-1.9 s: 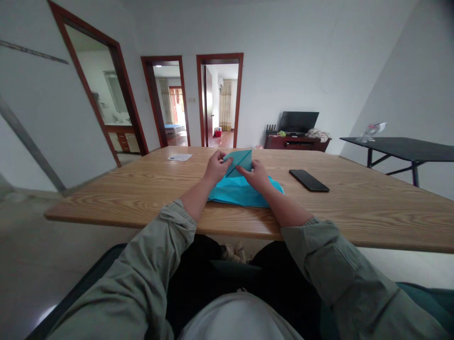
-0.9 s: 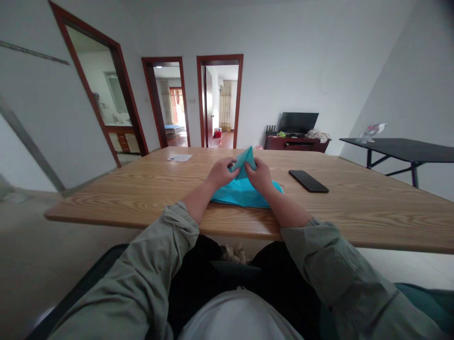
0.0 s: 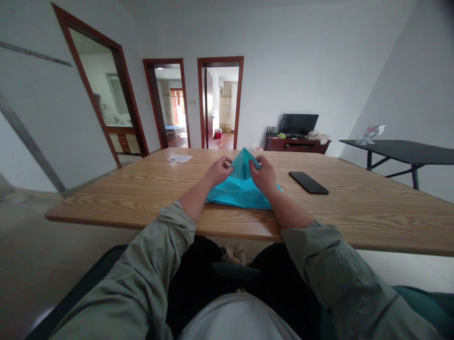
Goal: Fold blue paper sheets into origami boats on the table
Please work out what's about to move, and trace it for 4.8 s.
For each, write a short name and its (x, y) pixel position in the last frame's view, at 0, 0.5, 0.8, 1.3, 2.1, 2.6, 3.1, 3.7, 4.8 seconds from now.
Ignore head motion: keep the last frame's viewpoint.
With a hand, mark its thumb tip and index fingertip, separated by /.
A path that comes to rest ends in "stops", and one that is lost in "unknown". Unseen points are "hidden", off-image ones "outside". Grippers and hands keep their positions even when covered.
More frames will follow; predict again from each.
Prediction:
light blue origami paper sheet: (243, 163) (239, 165) (235, 162) (230, 159) (237, 161) (243, 163) (239, 162) (244, 167) (240, 167)
left hand: (233, 168)/(233, 165) (236, 169)/(237, 164) (237, 166)/(232, 164) (235, 164)/(229, 159) (235, 165)/(232, 157) (245, 173)/(243, 164) (235, 165)/(231, 154) (237, 174)/(237, 172) (233, 158)/(234, 154)
right hand: (251, 161)/(252, 164) (244, 168)/(245, 160) (245, 168)/(243, 165) (238, 166)/(239, 164) (236, 169)/(240, 160) (245, 163)/(248, 157) (245, 164)/(248, 161) (244, 164)/(246, 162) (243, 175)/(246, 157)

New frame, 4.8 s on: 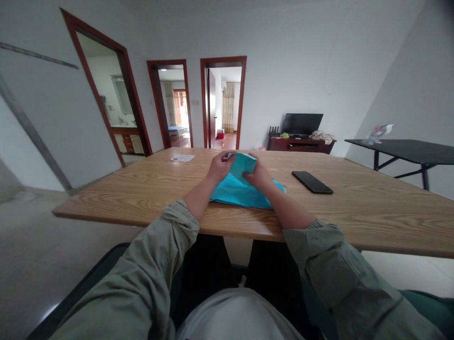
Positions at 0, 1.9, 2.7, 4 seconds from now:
light blue origami paper sheet: (242, 165) (237, 162) (238, 161) (246, 155)
left hand: (235, 156)/(236, 152) (226, 157)/(222, 149) (224, 152)/(218, 152) (243, 157)/(248, 155)
right hand: (245, 174)/(248, 155) (254, 164)/(251, 161) (251, 166)/(253, 164) (239, 170)/(243, 153)

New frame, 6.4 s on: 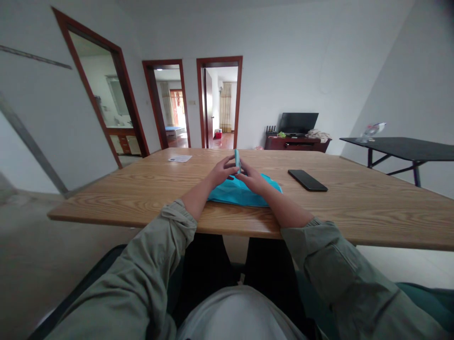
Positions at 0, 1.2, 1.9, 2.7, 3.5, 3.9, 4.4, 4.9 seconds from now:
light blue origami paper sheet: (237, 161) (234, 160) (236, 168) (235, 165) (240, 153) (232, 143) (231, 142) (239, 142)
left hand: (239, 168)/(237, 155) (237, 165)/(236, 159) (238, 172)/(237, 162) (225, 159)/(224, 154) (245, 163)/(239, 154) (236, 145)/(234, 146) (237, 150)/(237, 149) (232, 149)/(227, 150)

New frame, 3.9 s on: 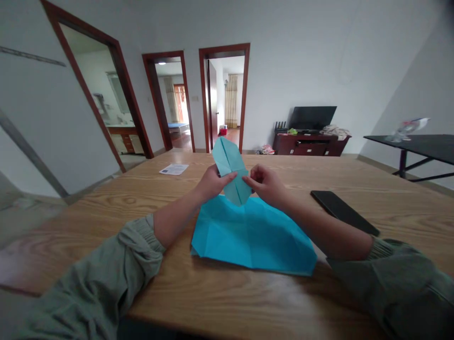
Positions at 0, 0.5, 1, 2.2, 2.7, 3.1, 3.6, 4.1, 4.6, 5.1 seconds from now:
light blue origami paper sheet: (232, 170) (231, 160) (242, 171) (241, 224) (236, 229) (239, 229) (239, 238) (240, 231) (236, 226) (236, 221)
left hand: (239, 175)/(236, 172) (240, 173)/(240, 170) (230, 185)/(223, 183) (196, 227)/(188, 226) (193, 227)/(185, 225) (196, 214)/(191, 213) (226, 237)/(227, 214) (235, 227)/(233, 208) (225, 211)/(225, 199) (206, 199)/(205, 191)
right hand: (241, 179)/(251, 180) (241, 173)/(244, 158) (261, 178)/(258, 182) (280, 220)/(287, 210) (280, 229)/(281, 219) (278, 230)/(281, 225) (283, 243)/(277, 231) (257, 216)/(255, 211) (237, 218)/(242, 204) (258, 209)/(262, 199)

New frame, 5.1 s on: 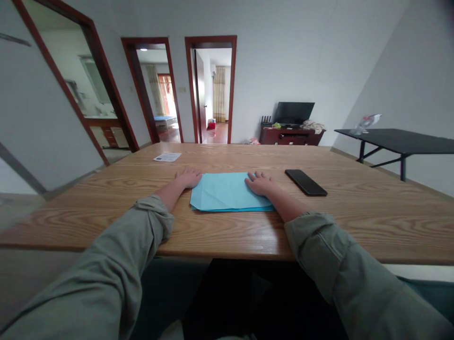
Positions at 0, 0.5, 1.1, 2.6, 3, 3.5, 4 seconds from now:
light blue origami paper sheet: (228, 191) (231, 190) (231, 190) (234, 187) (216, 190) (223, 189) (223, 184)
left hand: (203, 174)/(202, 170) (209, 177)/(205, 172) (212, 183)/(211, 175) (221, 190)/(220, 178) (210, 182)/(210, 177) (214, 192)/(214, 175) (212, 172)/(211, 168)
right hand: (245, 179)/(248, 173) (257, 180)/(261, 174) (258, 181)/(260, 175) (266, 156)/(251, 164) (218, 201)/(216, 189) (237, 185)/(239, 173) (236, 182)/(234, 181)

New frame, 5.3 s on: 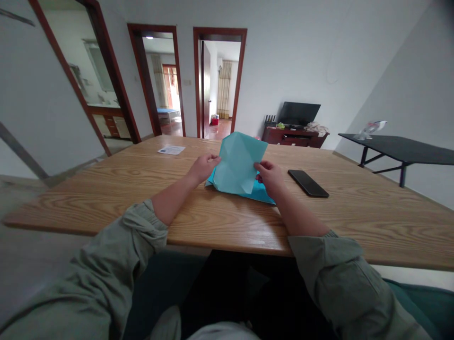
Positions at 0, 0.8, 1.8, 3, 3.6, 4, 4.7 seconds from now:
light blue origami paper sheet: (238, 164) (247, 157) (237, 175) (235, 178) (237, 184) (235, 183) (231, 178)
right hand: (254, 164)/(256, 165) (264, 157)/(267, 159) (252, 183)/(244, 176) (247, 181)/(250, 166) (242, 185)/(240, 178) (246, 183)/(249, 178) (241, 190)/(239, 188)

